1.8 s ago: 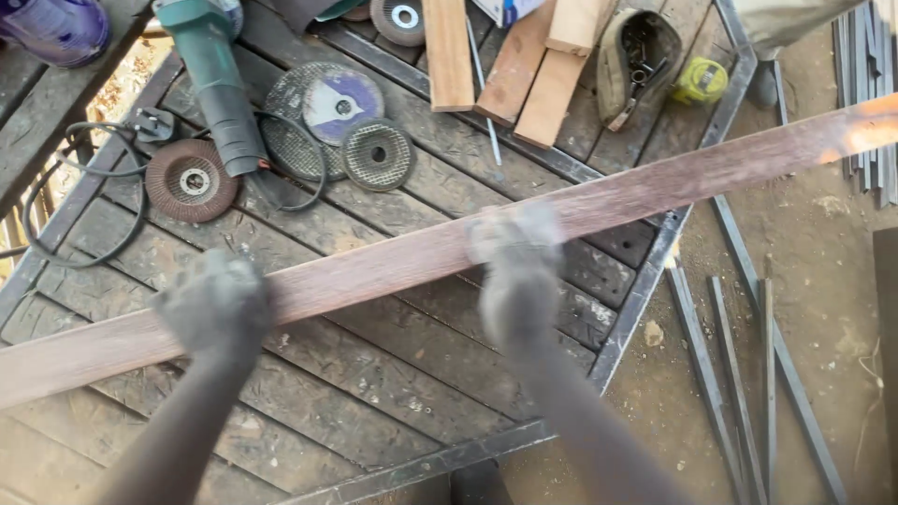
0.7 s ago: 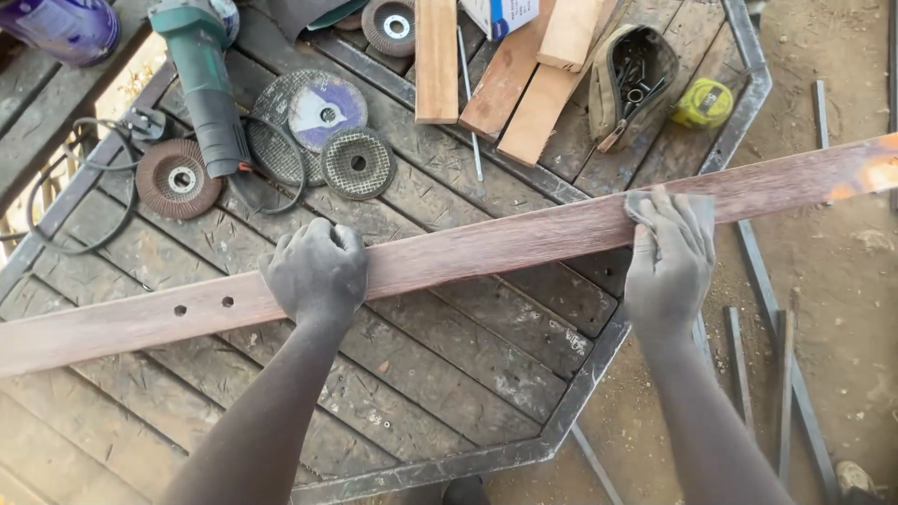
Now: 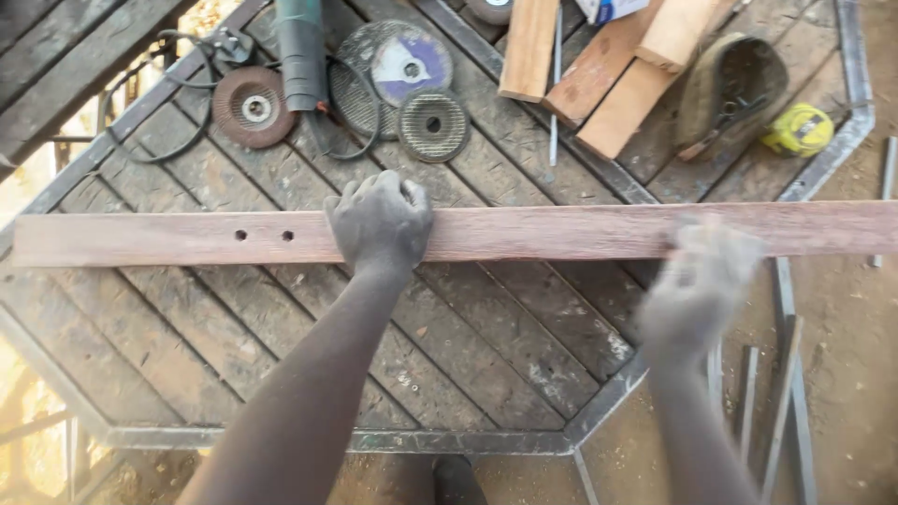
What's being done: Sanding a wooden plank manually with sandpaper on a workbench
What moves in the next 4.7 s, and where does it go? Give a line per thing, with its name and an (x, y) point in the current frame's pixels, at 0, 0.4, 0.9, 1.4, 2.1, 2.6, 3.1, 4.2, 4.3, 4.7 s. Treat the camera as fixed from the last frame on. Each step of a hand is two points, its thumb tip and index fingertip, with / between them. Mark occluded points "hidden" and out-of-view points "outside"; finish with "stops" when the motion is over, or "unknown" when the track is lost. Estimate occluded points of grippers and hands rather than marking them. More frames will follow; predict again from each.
long reddish wooden plank: (519, 233) (520, 231) (506, 231) (497, 233) (542, 232) (555, 231) (579, 237) (513, 264) (510, 263) (524, 268)
small piece of grey sandpaper: (721, 244) (656, 238) (572, 232) (552, 217) (682, 241) (720, 219) (688, 206) (620, 254) (540, 252) (777, 301)
left hand: (408, 184)/(405, 199) (412, 183)/(402, 201) (410, 185)/(400, 202) (412, 184)/(402, 201) (414, 187)/(402, 202) (420, 186)/(406, 204) (612, 264)/(613, 209) (469, 187)/(439, 225) (455, 186)/(431, 221) (460, 193)/(428, 229)
right hand: (695, 251)/(687, 228) (618, 263)/(625, 255) (557, 272)/(557, 265) (510, 245)/(508, 227) (651, 257)/(635, 238) (673, 239)/(678, 228) (653, 223)/(649, 208) (571, 276)/(579, 251) (495, 289)/(493, 258) (746, 294)/(734, 259)

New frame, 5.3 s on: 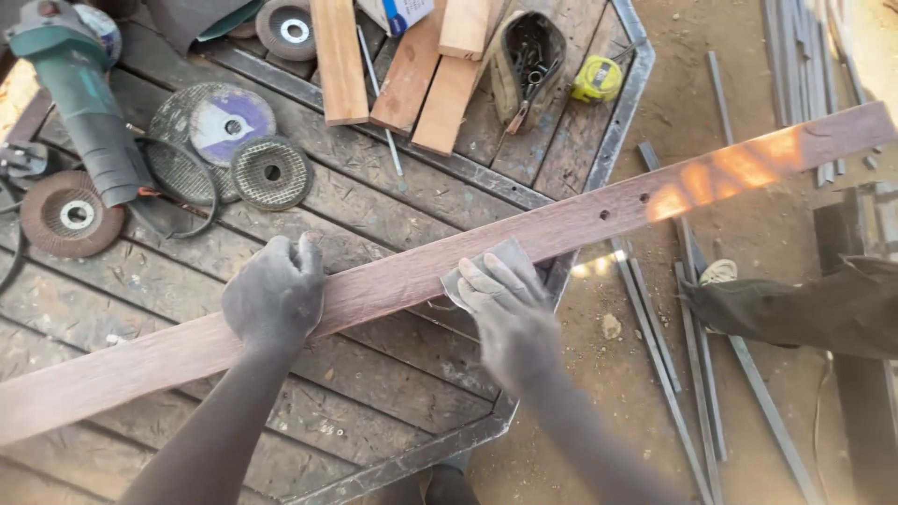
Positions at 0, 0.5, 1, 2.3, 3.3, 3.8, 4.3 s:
long reddish wooden plank: (400, 281) (391, 282) (394, 281) (424, 272) (420, 276) (388, 284) (398, 279)
small piece of grey sandpaper: (491, 272) (408, 294) (542, 227) (690, 209) (642, 203) (669, 209) (672, 201)
left hand: (314, 235)/(298, 274) (300, 233)/(292, 275) (303, 237)/(296, 274) (304, 242)/(294, 274) (297, 242)/(294, 285) (304, 242)/(294, 274) (303, 237)/(292, 273)
right hand: (471, 303)/(460, 293) (407, 321)/(378, 302) (511, 239)/(509, 230) (625, 211)/(620, 205) (616, 205)/(602, 202) (634, 214)/(642, 221) (638, 203)/(630, 190)

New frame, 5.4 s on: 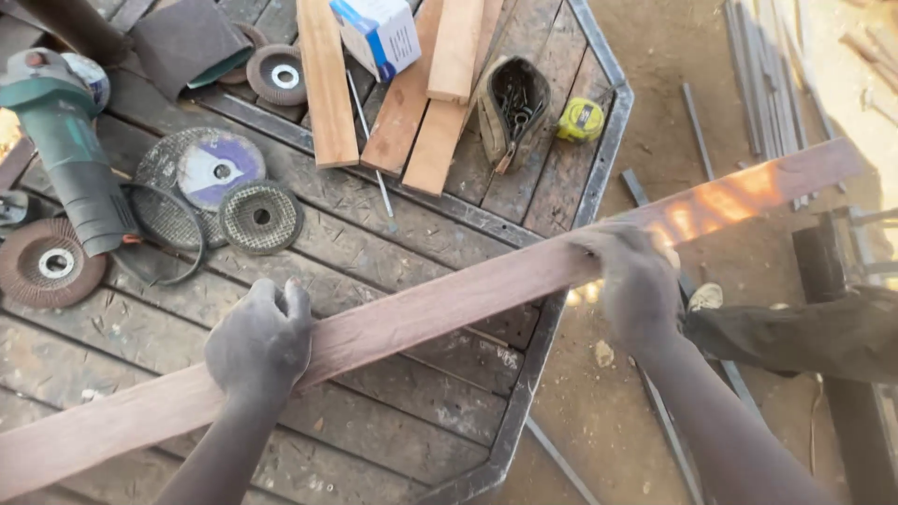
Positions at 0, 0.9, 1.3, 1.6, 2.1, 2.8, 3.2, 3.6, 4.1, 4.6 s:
long reddish wooden plank: (393, 321) (395, 317) (381, 337) (361, 358) (394, 353) (425, 346) (419, 344) (436, 340) stops
small piece of grey sandpaper: (624, 243) (481, 284) (531, 282) (599, 274) (517, 310) (689, 264) (514, 331) (720, 249) (770, 224) (698, 250)
left hand: (296, 285)/(282, 318) (282, 286)/(272, 321) (438, 348)/(409, 304) (360, 411)/(333, 341) (433, 295)/(401, 320) (434, 285)/(411, 317) (428, 292)/(412, 316) stops
right hand: (591, 247)/(577, 237) (491, 323)/(463, 305) (520, 291)/(504, 287) (579, 284)/(568, 274) (484, 349)/(481, 336) (632, 280)/(631, 271) (513, 369)/(490, 355) (700, 279)/(706, 306) (764, 237)/(749, 265) (675, 268)/(702, 211)

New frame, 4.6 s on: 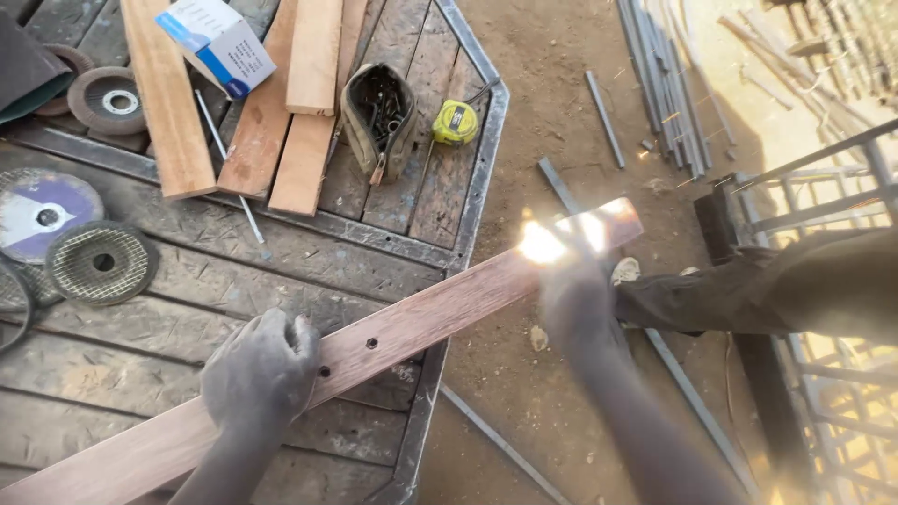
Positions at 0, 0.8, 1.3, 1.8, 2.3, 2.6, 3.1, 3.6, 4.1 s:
long reddish wooden plank: (323, 366) (323, 362) (332, 358) (336, 356) (327, 362) (319, 367) (300, 376) (286, 385) (301, 377)
small piece of grey sandpaper: (567, 241) (641, 228) (605, 237) (610, 228) (476, 310) (544, 269) (426, 304) (438, 313) (379, 334)
left hand: (297, 322)/(292, 344) (291, 319)/(285, 350) (295, 320)/(290, 344) (292, 319)/(284, 351) (293, 319)/(286, 351) (292, 318)/(286, 348) (291, 318)/(275, 342) (288, 320)/(278, 341) (262, 318)/(261, 343)
right hand: (547, 262)/(568, 203) (635, 239)/(631, 220) (604, 270)/(583, 260) (596, 262)/(595, 272) (456, 334)/(438, 341) (510, 299)/(500, 285) (409, 340)/(392, 328) (411, 338)/(399, 327) (374, 378)/(345, 366)

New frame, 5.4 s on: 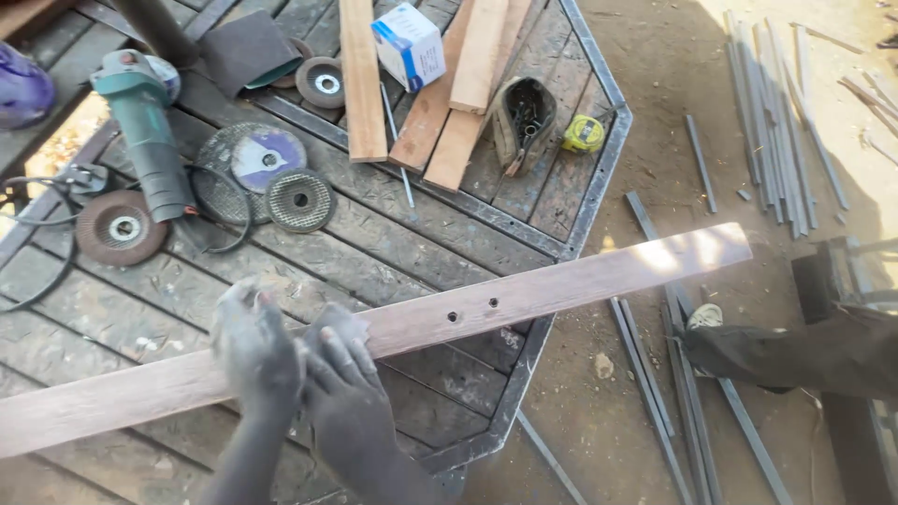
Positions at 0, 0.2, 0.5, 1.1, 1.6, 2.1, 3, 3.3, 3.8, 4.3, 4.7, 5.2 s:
long reddish wooden plank: (365, 337) (358, 338) (361, 342) (378, 305) (386, 304) (405, 296) (310, 381) (324, 383) (396, 365) (391, 370) (391, 369) (398, 370)
small piece of grey sandpaper: (337, 330) (454, 304) (682, 255) (612, 227) (614, 227) (610, 221) (547, 316) (476, 323) (710, 339) (694, 308) (711, 303) (652, 326)
left hand: (259, 295)/(253, 289) (262, 410)/(221, 338) (314, 396)/(283, 352) (361, 340)/(324, 301) (376, 277)/(346, 296) (432, 248)/(403, 269) (375, 410)/(366, 355) (359, 322)/(340, 340) (363, 325)/(335, 352) (368, 327)/(341, 355) (366, 326)/(342, 355) (359, 324)/(344, 359)
right hand: (306, 393)/(287, 361) (432, 332)/(411, 332) (671, 281)/(671, 308) (591, 245)/(588, 228) (586, 234)/(590, 216) (581, 230)/(587, 211) (518, 321)/(523, 310) (441, 328)/(445, 313) (689, 334)/(683, 325) (658, 305)/(663, 291) (691, 306)/(692, 288) (628, 327)/(616, 330)

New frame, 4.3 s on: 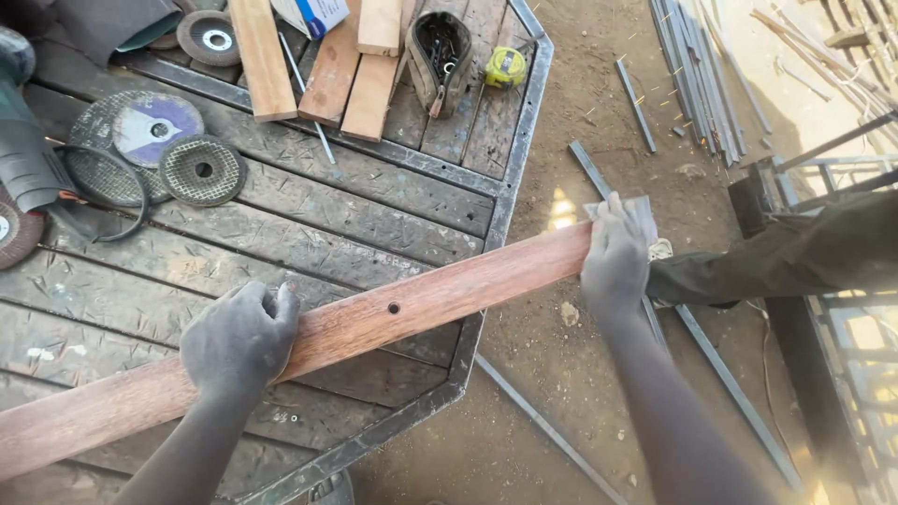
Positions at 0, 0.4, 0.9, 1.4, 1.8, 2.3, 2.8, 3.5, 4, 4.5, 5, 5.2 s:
long reddish wooden plank: (330, 332) (331, 332) (338, 331) (337, 334) (334, 329) (310, 336) (343, 322) (342, 300) (324, 304) (311, 308) (304, 308) (296, 314)
small piece of grey sandpaper: (629, 219) (644, 211) (589, 239) (515, 294) (555, 272) (599, 252) (601, 255) (609, 235) (625, 196) (628, 174) (505, 211) (525, 204)
left hand: (295, 290)/(272, 326) (294, 289)/(274, 327) (284, 287)/(276, 330) (286, 292)/(284, 325) (287, 292)/(270, 326) (279, 287)/(266, 318) (282, 288)/(267, 324) (270, 273)/(266, 309) (268, 267)/(263, 300) (277, 270)/(261, 301) (273, 268)/(262, 297) (266, 269)/(257, 296)
right hand: (595, 222)/(598, 208) (627, 218)/(626, 200) (566, 245)/(556, 251) (496, 325)/(485, 303) (523, 283)/(517, 266) (573, 254)/(568, 243) (582, 275)/(572, 260) (600, 244)/(594, 218) (615, 206)/(602, 217) (617, 177)/(612, 171) (480, 236)/(487, 214) (494, 232)/(490, 217)

